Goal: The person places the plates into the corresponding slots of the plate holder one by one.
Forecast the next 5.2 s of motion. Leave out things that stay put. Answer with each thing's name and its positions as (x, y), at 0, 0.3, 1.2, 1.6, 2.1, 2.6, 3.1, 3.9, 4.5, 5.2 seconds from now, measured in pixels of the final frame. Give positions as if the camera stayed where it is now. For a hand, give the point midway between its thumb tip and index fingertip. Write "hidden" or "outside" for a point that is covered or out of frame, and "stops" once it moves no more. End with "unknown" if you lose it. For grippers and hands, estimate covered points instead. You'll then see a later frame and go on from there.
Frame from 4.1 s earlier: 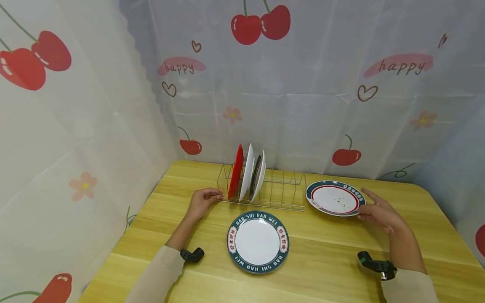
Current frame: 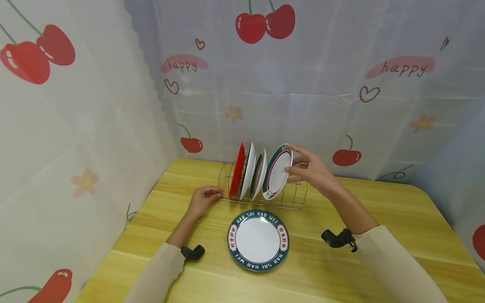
white plate with teal lettered rim: (258, 241) (258, 241) (258, 241) (258, 241) (258, 241) (258, 240) (260, 242) (270, 245) (274, 241) (289, 220)
right hand: (287, 158) (280, 160) (274, 164) (280, 175) (283, 206) (279, 225) (279, 222) (284, 222) (287, 216) (309, 198)

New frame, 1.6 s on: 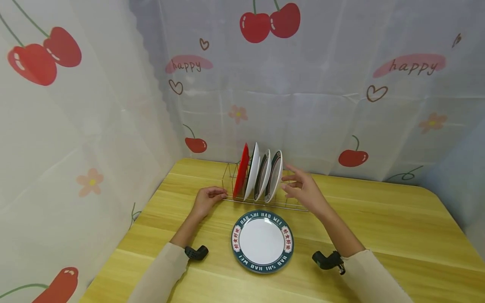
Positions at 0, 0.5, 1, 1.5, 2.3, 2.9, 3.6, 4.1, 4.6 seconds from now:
white plate with teal lettered rim: (262, 242) (262, 242) (262, 241) (264, 243) (274, 246) (278, 242) (293, 222) (311, 193) (321, 182)
right hand: (285, 176) (288, 207) (283, 226) (283, 223) (288, 223) (291, 217) (314, 199) (342, 180) (353, 172)

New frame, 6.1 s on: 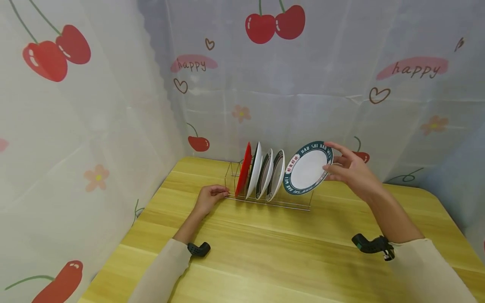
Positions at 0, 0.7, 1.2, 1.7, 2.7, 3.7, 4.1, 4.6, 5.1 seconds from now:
white plate with teal rim and red ring: (277, 175) (277, 175) (277, 175) (277, 175) (277, 175) (281, 175) (286, 174) stops
white plate with teal lettered rim: (308, 168) (297, 167) (290, 173) (288, 176) (288, 177) (293, 174) (297, 173) stops
left hand: (230, 192) (230, 192) (231, 192) (230, 192) (231, 193) (235, 200) (241, 209) (224, 186) (233, 185)
right hand: (326, 155) (308, 152) (297, 158) (294, 161) (320, 172) (314, 181) (314, 177) (320, 177) (307, 182)

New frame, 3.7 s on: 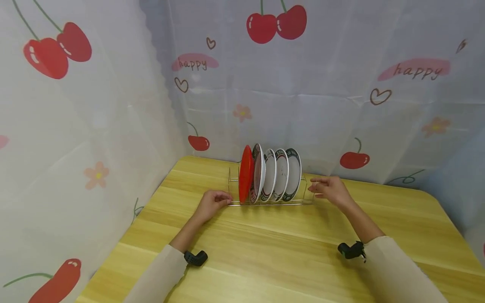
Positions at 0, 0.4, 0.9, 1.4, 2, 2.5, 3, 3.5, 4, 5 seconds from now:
white plate with teal rim and red ring: (280, 175) (285, 174) (287, 175) (287, 175) (291, 173) (291, 168) (289, 167) (289, 165) (288, 164) (282, 161)
white plate with teal lettered rim: (293, 174) (297, 174) (298, 173) (298, 174) (300, 169) (297, 161) (295, 159) (293, 157) (293, 157) (284, 154)
wire plate rack with plates: (271, 186) (272, 186) (273, 187) (274, 188) (274, 190) (274, 194) (275, 194) (275, 195) stops
left hand: (234, 200) (240, 209) (224, 186) (233, 185) (234, 195) (242, 209) (238, 197) (241, 166) (250, 173) (254, 181)
right hand: (314, 182) (314, 178) (320, 178) (307, 182) (308, 180) (310, 175) (321, 172) (313, 184) (310, 183) (313, 179)

